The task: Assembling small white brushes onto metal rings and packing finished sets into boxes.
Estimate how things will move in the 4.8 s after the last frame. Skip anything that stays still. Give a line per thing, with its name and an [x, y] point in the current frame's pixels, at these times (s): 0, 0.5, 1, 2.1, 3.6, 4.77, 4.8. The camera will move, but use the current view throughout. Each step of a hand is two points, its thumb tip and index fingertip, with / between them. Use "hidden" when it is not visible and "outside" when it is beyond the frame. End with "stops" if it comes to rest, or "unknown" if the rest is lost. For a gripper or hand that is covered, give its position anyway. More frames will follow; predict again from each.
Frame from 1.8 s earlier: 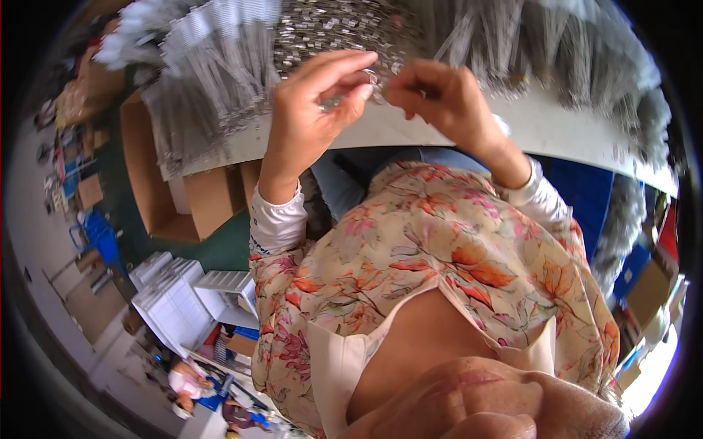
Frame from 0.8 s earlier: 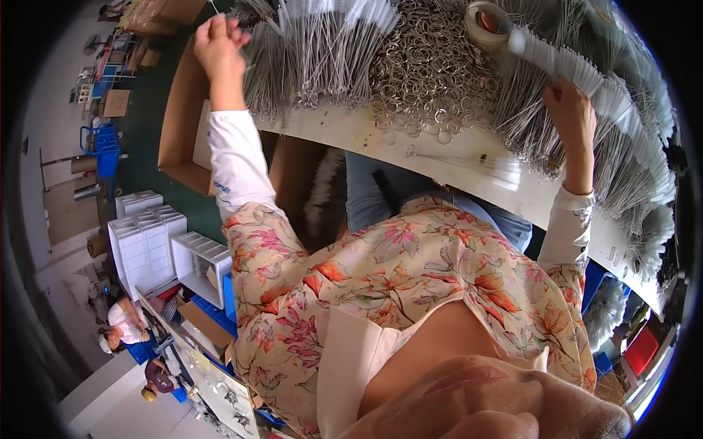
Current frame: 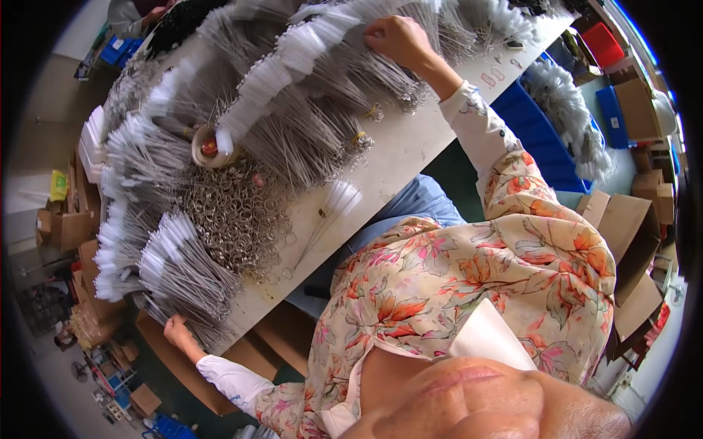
white brush set on metal ring: [327, 219] [327, 219] [327, 219] [327, 219] [284, 260] [258, 244] [258, 244]
small bunch of white wire brushes: [120, 329] [117, 330] [119, 332] [282, 230] [288, 269] [252, 255] [252, 255]
left hand: [176, 316]/[178, 315] [134, 333]/[132, 327] [136, 335]/[141, 321] [269, 277]/[151, 233] [258, 279]/[252, 267] [231, 259]/[232, 247] [228, 259]/[233, 248]
right hand: [366, 39]/[367, 31] outside outside [282, 227]/[277, 227] [290, 267]/[294, 271] [259, 254]/[257, 249] [260, 253]/[258, 249]

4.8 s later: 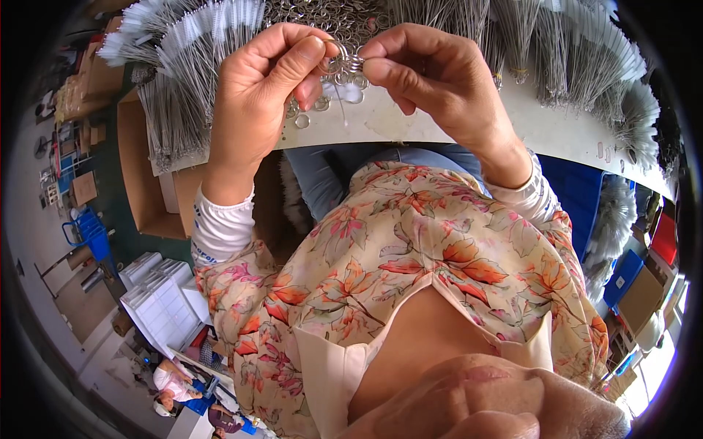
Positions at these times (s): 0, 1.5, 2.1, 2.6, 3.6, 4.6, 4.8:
white brush set on metal ring: [347, 68] [270, 205] hidden hidden hidden hidden hidden
small bunch of white wire brushes: [354, 66] [266, 210] hidden hidden hidden hidden hidden
white wire brush set: hidden hidden hidden hidden outside [134, 93] [139, 139]
left hand: [321, 46]/[335, 42] [288, 168]/[287, 169] [198, 201]/[197, 199] [153, 3]/[151, 8] outside [135, 121]/[156, 104] [160, 148]/[181, 139]
right hand: [369, 71]/[362, 67] [354, 150]/[349, 145] [334, 140]/[327, 135] outside unknown

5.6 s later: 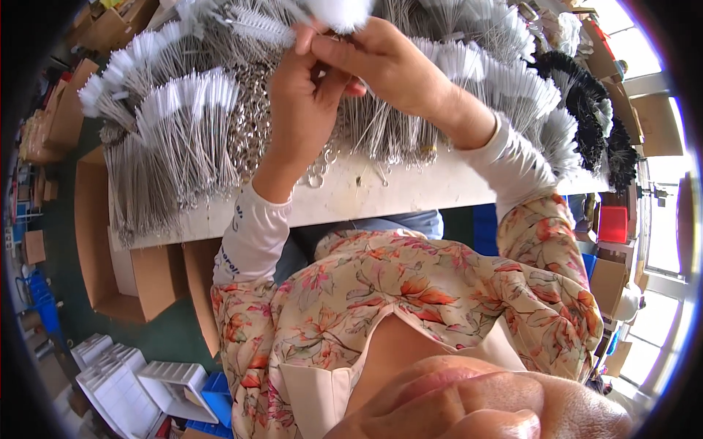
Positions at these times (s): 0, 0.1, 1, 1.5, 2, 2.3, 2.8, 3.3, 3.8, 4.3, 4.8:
white wire brush set: [291, 31] [287, 69] [399, 128] [379, 219] [451, 184] [342, 155] [412, 151] [321, 156] [316, 181] [316, 173] [317, 183]
metal ring: hidden hidden hidden hidden hidden [327, 149] [320, 165] [312, 156] [304, 173] [309, 170] [307, 176]
left hand: [343, 59]/[341, 47] [343, 72]/[341, 61] [369, 183]/[374, 173] [373, 220]/[371, 211] [323, 154]/[325, 148] [324, 138]/[325, 137] [324, 171]/[326, 149] [312, 163]/[313, 140] [304, 177]/[304, 153] [306, 176]/[308, 155] [306, 180]/[305, 159]
right hand: [323, 41]/[311, 56] [340, 77]/[317, 64] [397, 127]/[386, 131] [381, 215]/[381, 216] [398, 181]/[396, 179] [352, 157]/[343, 155] [346, 188]/[335, 182] [331, 153]/[322, 157] [327, 180]/[320, 174] [324, 174]/[314, 173] [328, 185]/[320, 183]

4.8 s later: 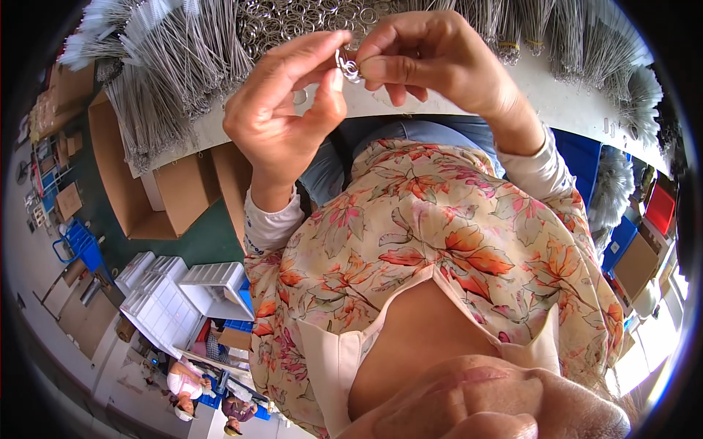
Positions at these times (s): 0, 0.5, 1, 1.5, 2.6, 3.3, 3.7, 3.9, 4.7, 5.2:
white wire brush set: [356, 70] [424, 82] [442, 82] [419, 86] stops
metal ring: [342, 60] [344, 63] hidden hidden [338, 87] [338, 87] [338, 87] [338, 87] hidden hidden
small bunch of white wire brushes: hidden hidden hidden outside [103, 109] [112, 41] [159, 49] [170, 12] [467, 70] [439, 72]
left hand: [336, 65]/[333, 34] [331, 65]/[338, 33] [209, 22]/[193, 25] [160, 6]/[159, 9] [119, 101]/[119, 100] [124, 48]/[140, 36] [159, 50]/[176, 38] [178, 26]/[208, 14] [465, 51]/[485, 40] [456, 113]/[453, 15]
right hand: [372, 73]/[360, 70] [368, 55]/[358, 48] [384, 91]/[368, 80] outside [584, 17]/[588, 17] unknown

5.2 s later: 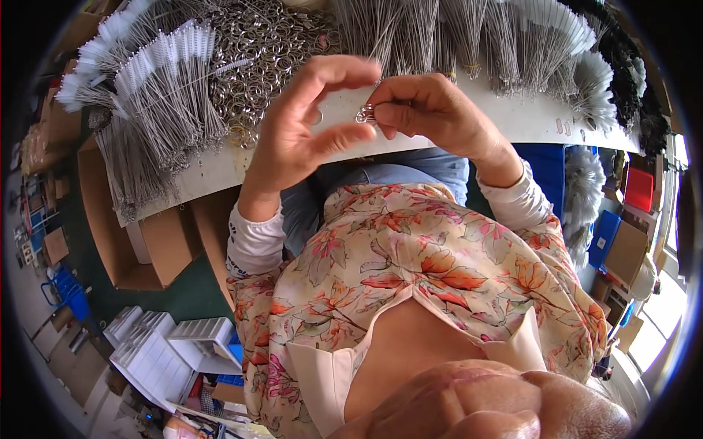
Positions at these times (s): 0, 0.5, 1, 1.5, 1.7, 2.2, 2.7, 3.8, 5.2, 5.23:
white wire brush set: [369, 129] [369, 129] [396, 121] [329, 132] [329, 132] [317, 109] [312, 117] [317, 137] [203, 258] [202, 259]
metal ring: hidden hidden [306, 130] [317, 127] [313, 119] [308, 108] [299, 104] [309, 111] hidden hidden
small bunch of white wire brushes: [371, 114] [531, 128] [406, 119] [337, 132] [336, 135] [312, 110] [309, 115] [318, 135] [199, 272] [198, 271]
left hand: [382, 147]/[371, 61] [352, 142]/[336, 125] [305, 134]/[302, 134] [308, 130]/[316, 109] [307, 128]/[312, 103] [294, 120]/[289, 88] [296, 117]/[289, 85] [303, 101]/[303, 87] [145, 253]/[156, 243] [151, 253]/[161, 244]
right hand: [379, 116]/[368, 120] [482, 130]/[478, 130] [344, 146]/[334, 139] [346, 133]/[340, 132] [345, 134]/[338, 135] [321, 102]/[315, 105] [326, 115]/[320, 116] [328, 106]/[325, 113] [311, 153]/[302, 144] [315, 150]/[306, 142]

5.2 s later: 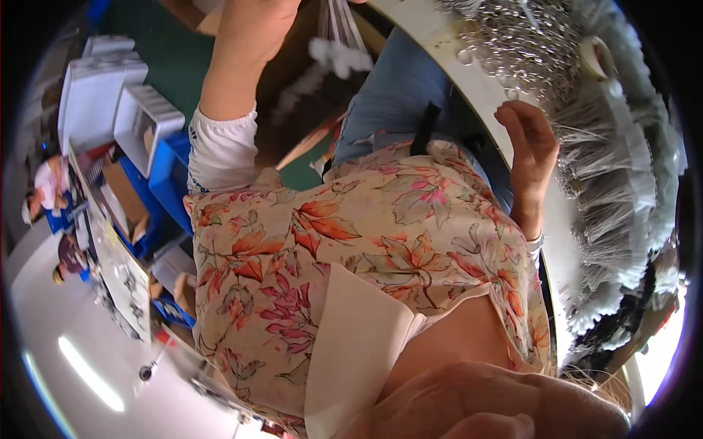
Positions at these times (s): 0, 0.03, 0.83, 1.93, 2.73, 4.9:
white wire brush set: [341, 38] [323, 39] hidden hidden hidden hidden
small bunch of white wire brushes: [341, 38] [323, 39] hidden hidden hidden hidden
left hand: outside outside [316, 128]/[316, 123] unknown
right hand: [501, 112]/[503, 101] [499, 113]/[501, 102] [477, 126]/[476, 119] unknown

